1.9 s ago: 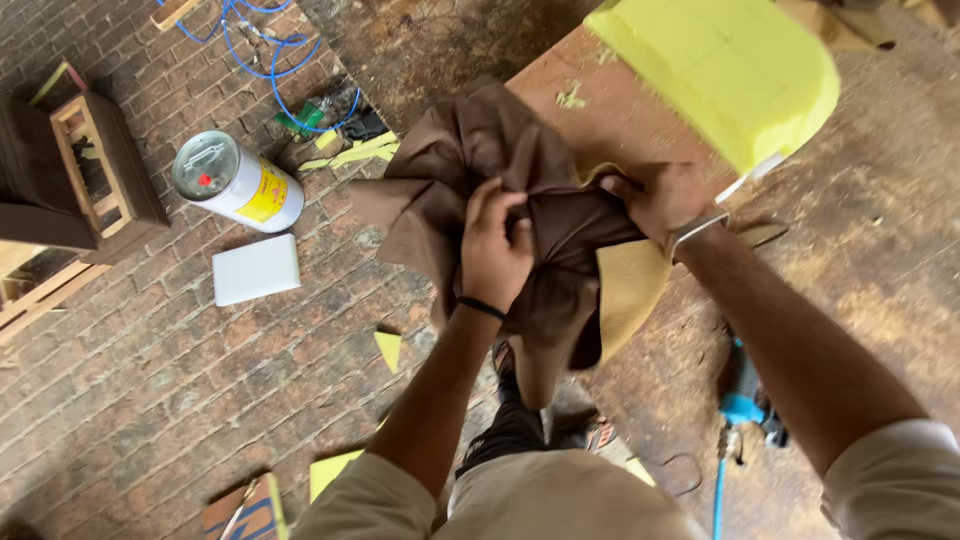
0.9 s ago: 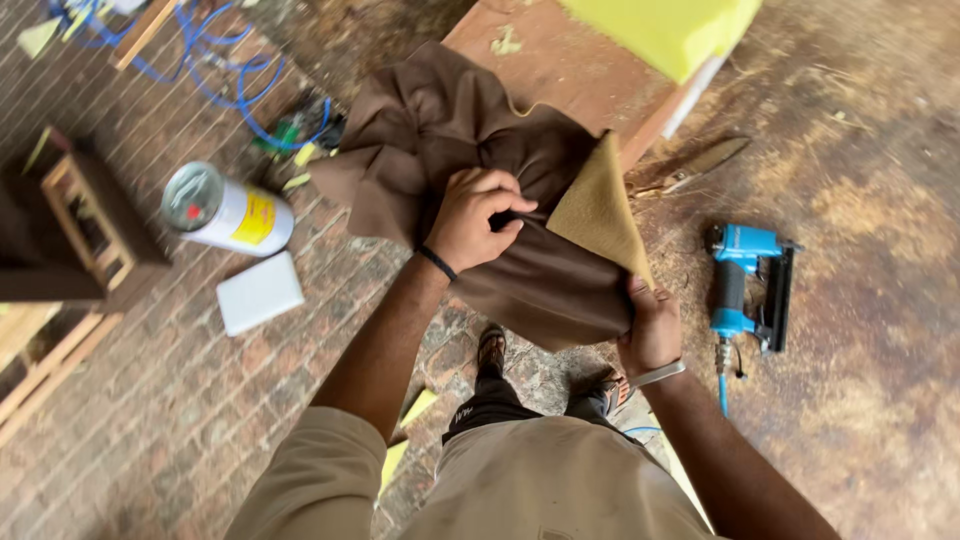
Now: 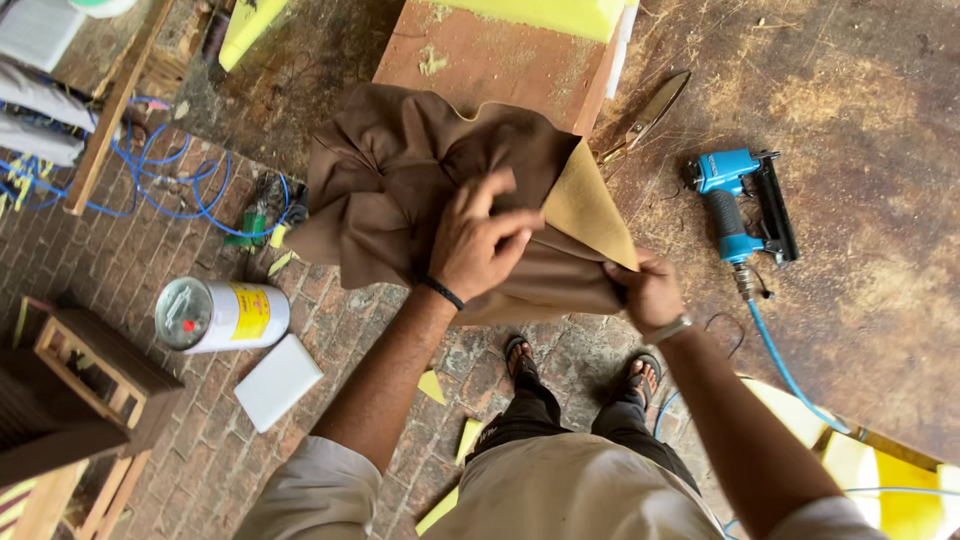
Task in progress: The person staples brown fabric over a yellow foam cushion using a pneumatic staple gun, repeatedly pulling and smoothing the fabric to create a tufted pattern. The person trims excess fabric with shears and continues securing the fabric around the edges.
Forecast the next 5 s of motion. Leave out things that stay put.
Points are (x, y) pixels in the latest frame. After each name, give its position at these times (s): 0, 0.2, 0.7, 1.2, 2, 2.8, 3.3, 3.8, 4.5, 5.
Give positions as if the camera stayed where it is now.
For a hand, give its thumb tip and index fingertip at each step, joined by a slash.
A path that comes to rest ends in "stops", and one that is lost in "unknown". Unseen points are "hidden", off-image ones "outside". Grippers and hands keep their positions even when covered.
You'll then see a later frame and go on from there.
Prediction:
brown upholstery fabric: (447, 195) (441, 191) (445, 192) (448, 185) (429, 182) (430, 178) (427, 177) (428, 175) (420, 183) (429, 186)
blue pneumatic staple gun: (741, 204) (741, 204) (741, 204) (741, 204) (741, 204) (694, 179) (571, 284) (647, 227) (688, 212) (688, 212)
left hand: (524, 236)/(538, 220) (539, 228)/(552, 193) (530, 224)/(546, 191) (523, 231)/(543, 197) (519, 231)/(484, 178) (513, 229)/(487, 184) (510, 230)/(487, 187) (531, 226)/(486, 180) (535, 162)/(495, 107) (533, 161)/(494, 108)
right hand: (598, 251)/(592, 238) (587, 245)/(567, 234) (577, 248)/(564, 230) (557, 243)/(552, 220) (511, 219)/(505, 218) (671, 210)/(705, 182) (543, 283)/(536, 275) (614, 243)/(629, 201) (572, 89)/(565, 112) (575, 83)/(551, 131)

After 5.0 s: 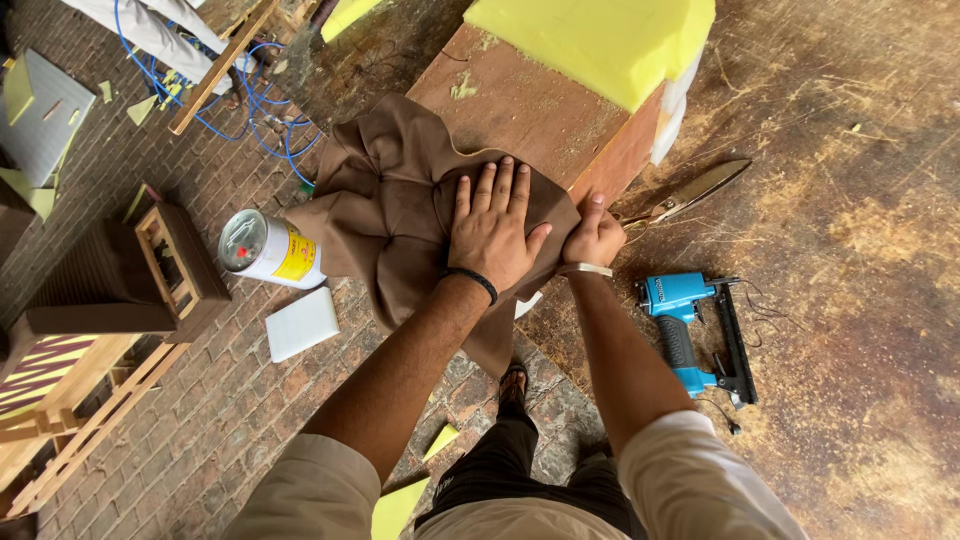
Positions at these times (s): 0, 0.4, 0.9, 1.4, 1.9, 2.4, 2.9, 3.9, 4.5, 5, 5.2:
blue pneumatic staple gun: (693, 330) (693, 330) (697, 327) (581, 308) (557, 356) (600, 288) (650, 268) (749, 369) (853, 420) (830, 423) (819, 425)
left hand: (548, 222)/(523, 159) (550, 241)/(556, 228) (541, 245)/(556, 228) (544, 242)/(564, 217) (543, 269)/(573, 208) (541, 206)/(547, 158) (536, 158)/(566, 136) (669, 373)/(703, 266) (765, 372)/(762, 358) (858, 320)/(872, 305) (837, 314)/(857, 280)
right hand: (607, 160)/(575, 198) (596, 158)/(576, 193) (666, 336)/(713, 311) (573, 287)/(568, 283) (541, 336)/(538, 341) (594, 274)/(591, 266) (636, 273)/(640, 262) (733, 376)/(718, 333) (893, 432)/(864, 393) (845, 425)/(814, 381) (839, 425)/(808, 385)

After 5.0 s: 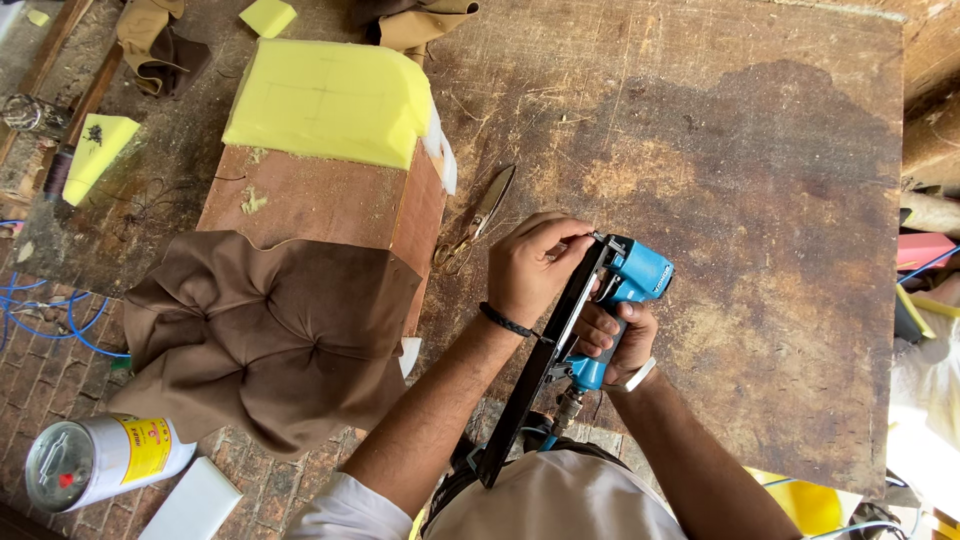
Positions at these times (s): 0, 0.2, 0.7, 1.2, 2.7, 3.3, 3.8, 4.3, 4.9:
brown upholstery fabric: (270, 333) (270, 333) (270, 333) (270, 333) (270, 333) (279, 326) (280, 356) (300, 366) (309, 371)
blue pneumatic staple gun: (607, 307) (604, 314) (574, 307) (628, 230) (472, 271) (296, 173) (271, 220) stops
strip of metal staples: hidden (577, 236) (521, 300) (487, 358) hidden hidden hidden hidden hidden
left hand: (585, 237)/(585, 225) (575, 239)/(572, 213) (520, 267)/(544, 268) (483, 332)/(505, 332) (427, 269)/(473, 283) (288, 273)/(297, 257) (309, 294)/(328, 285) (320, 283)/(335, 277) (334, 294)/(344, 279)
right hand: (622, 304)/(595, 287) (619, 306)/(594, 292) (571, 295)/(577, 296) (614, 212)/(620, 217) (505, 269)/(471, 252) (348, 213)/(331, 154) (306, 322)/(326, 303) (320, 300)/(338, 311) (329, 313)/(344, 316)

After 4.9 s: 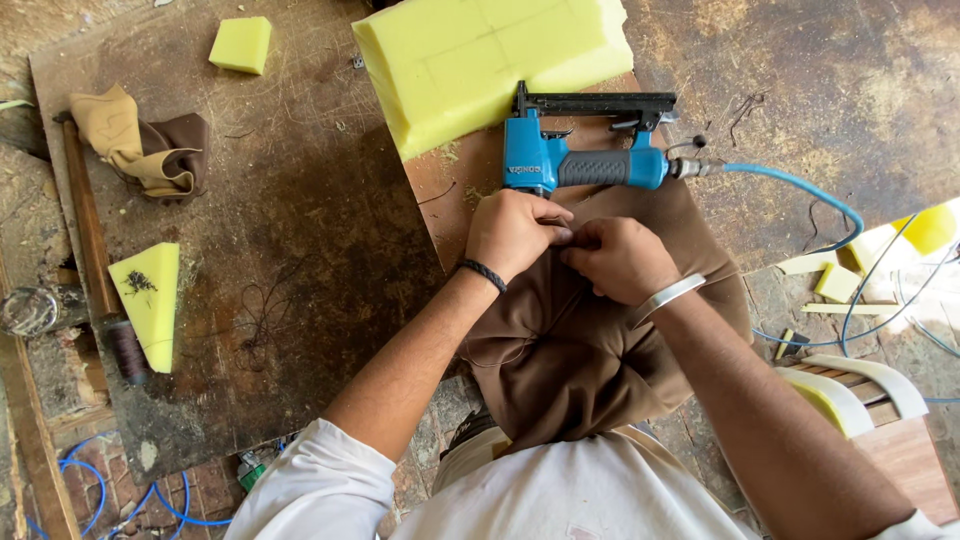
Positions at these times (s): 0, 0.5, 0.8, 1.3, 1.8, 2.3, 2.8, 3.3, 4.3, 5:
brown upholstery fabric: (588, 322) (599, 318) (611, 308) (611, 322) (626, 303) (568, 293) (573, 286) (568, 326) (739, 304) (779, 317)
blue pneumatic staple gun: (582, 145) (571, 141) (627, 129) (638, 219) (765, 150) (724, 154) (621, 146) (586, 156) (662, 172) (662, 172)
wooden frame with yellow foam padding: (533, 165) (533, 165) (533, 165) (533, 165) (533, 165) (533, 165) (533, 165) (533, 165) (599, 226) (628, 247)
left hand: (567, 233)/(566, 214) (561, 217)/(556, 203) (565, 209)/(552, 208) (563, 188)/(549, 199) (615, 253)/(596, 235) (676, 252)/(645, 195) (622, 348)/(596, 280) (465, 329)/(432, 301) (602, 374)/(641, 307) (675, 352)/(704, 364)
right hand: (568, 258)/(575, 256) (588, 179)/(558, 115) (653, 173)/(665, 163) (634, 247)/(662, 255) (741, 191)/(774, 193) (716, 181)/(743, 187) (630, 179)/(650, 161) (594, 234)/(599, 193) (695, 431)/(700, 401) (705, 393)/(685, 401)

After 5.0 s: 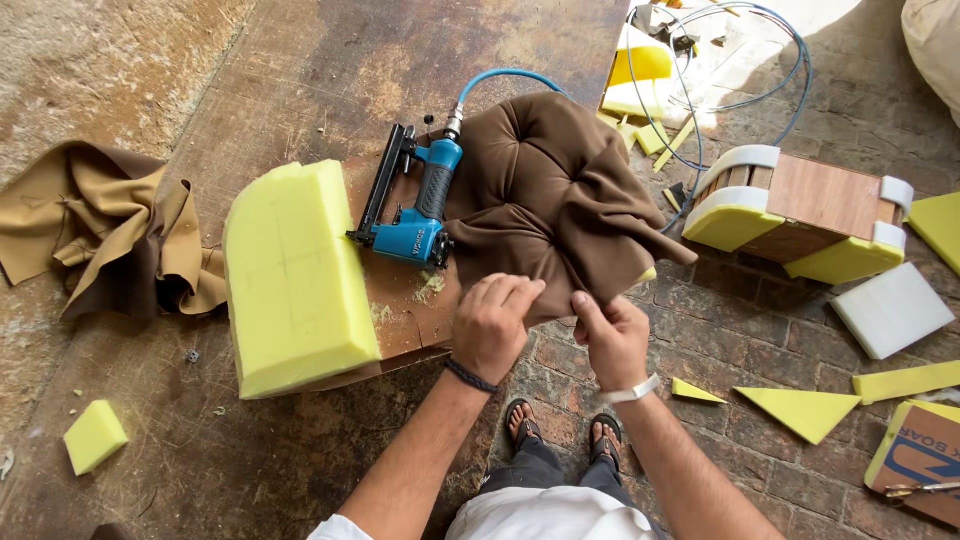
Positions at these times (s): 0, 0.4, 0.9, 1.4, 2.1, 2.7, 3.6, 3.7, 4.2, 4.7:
brown upholstery fabric: (555, 202) (554, 212) (561, 213) (561, 212) (560, 224) (561, 222) (559, 223) (559, 218) (556, 202) (560, 235)
blue pneumatic staple gun: (410, 202) (410, 202) (410, 202) (410, 202) (410, 202) (410, 202) (410, 202) (410, 202) (410, 202) (452, 187)
left hand: (525, 287)/(541, 275) (527, 318)/(537, 306) (558, 280)/(560, 263) (603, 288)/(584, 223) (560, 270)/(577, 258) (560, 291)/(574, 282) (569, 330)/(574, 266) (580, 322)/(577, 252) (584, 317)/(587, 249) (585, 314)/(594, 247)
right hand: (579, 288)/(580, 305) (568, 287)/(577, 303) (569, 316)/(577, 309) (718, 269)/(721, 260) (574, 303)/(569, 311) (577, 323)/(578, 322) (572, 316)/(598, 295) (571, 312)/(597, 286) (531, 283)/(530, 278) (478, 200)/(452, 147)

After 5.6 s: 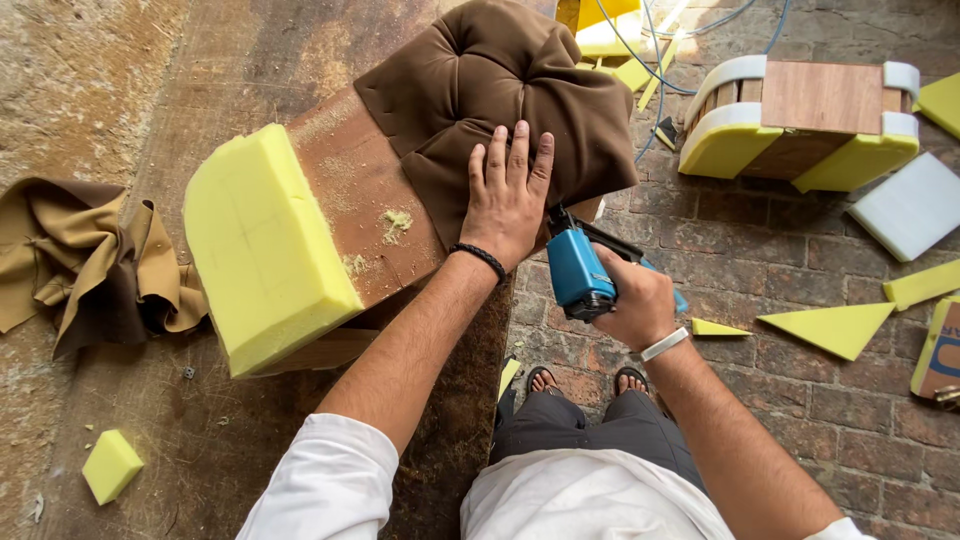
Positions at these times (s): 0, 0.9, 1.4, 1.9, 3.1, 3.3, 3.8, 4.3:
blue pneumatic staple gun: (593, 267) (595, 273) (584, 189) (589, 156) (488, 317) (492, 317) (542, 306) (530, 288)
left hand: (530, 190)/(544, 132) (529, 220)/(551, 141) (492, 242)/(497, 233) (502, 254)/(492, 258) (454, 261)/(449, 263) (445, 266)/(442, 271) (517, 229)/(515, 163) (473, 241)/(483, 171)
right hand: (575, 297)/(586, 244) (594, 302)/(597, 251) (591, 220)/(586, 159) (565, 196)/(600, 151) (501, 279)/(512, 320) (502, 278)/(514, 318) (560, 269)/(567, 311) (542, 250)/(552, 285)

